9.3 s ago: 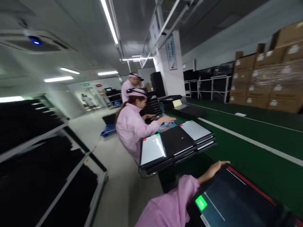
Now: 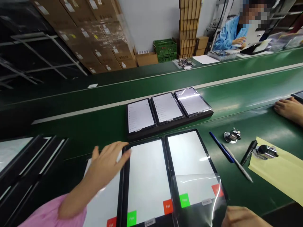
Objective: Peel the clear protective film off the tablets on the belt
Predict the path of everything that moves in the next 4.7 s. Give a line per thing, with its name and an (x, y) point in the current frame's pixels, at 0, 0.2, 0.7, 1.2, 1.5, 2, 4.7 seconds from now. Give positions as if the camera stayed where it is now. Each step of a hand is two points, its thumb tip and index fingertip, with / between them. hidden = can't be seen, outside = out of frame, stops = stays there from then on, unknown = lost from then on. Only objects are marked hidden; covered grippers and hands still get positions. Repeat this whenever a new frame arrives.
clear protective film: hidden hidden hidden hidden (187, 147) (184, 136) (186, 169)
clear protective film: (148, 180) (148, 180) (148, 180) (148, 180) (148, 180) (148, 180) (135, 191)
left hand: (132, 156)/(131, 153) (179, 223)/(184, 219) unknown

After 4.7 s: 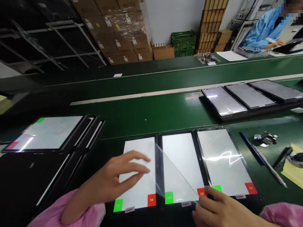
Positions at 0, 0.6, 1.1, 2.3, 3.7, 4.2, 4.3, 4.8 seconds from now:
clear protective film: (177, 173) (179, 139) (180, 127) (189, 117) (173, 164) stops
clear protective film: (137, 170) (137, 170) (137, 170) (137, 170) (137, 170) (145, 139) (147, 143) (149, 146)
left hand: (139, 169)/(149, 176) (149, 135)/(153, 133) (154, 145)/(156, 143) (145, 142)/(149, 138) (121, 209)/(115, 219) (122, 128)/(121, 131) (129, 130)/(126, 133) (133, 133)/(129, 136)
right hand: (196, 208)/(198, 217) (188, 130)/(188, 133) (194, 124)/(195, 125) (199, 121)/(205, 121) (185, 196)/(186, 188) (171, 222)/(170, 224) unknown

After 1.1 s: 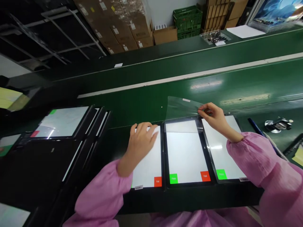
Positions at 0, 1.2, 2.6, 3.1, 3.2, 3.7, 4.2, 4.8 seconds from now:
clear protective film: (183, 115) (193, 104) (176, 149) stops
clear protective film: (147, 163) (147, 163) (147, 163) (148, 127) (150, 132) (152, 134) (135, 126) (125, 124)
left hand: (157, 133)/(160, 131) (149, 130)/(153, 127) (131, 187)/(127, 194) (126, 117)/(125, 120) (133, 119)/(130, 122) (137, 122)/(134, 125) (111, 116)/(108, 119) (97, 116)/(94, 121)
right hand: (198, 111)/(199, 112) (204, 107)/(210, 107) (189, 177)/(189, 171) (175, 198)/(175, 199) unknown

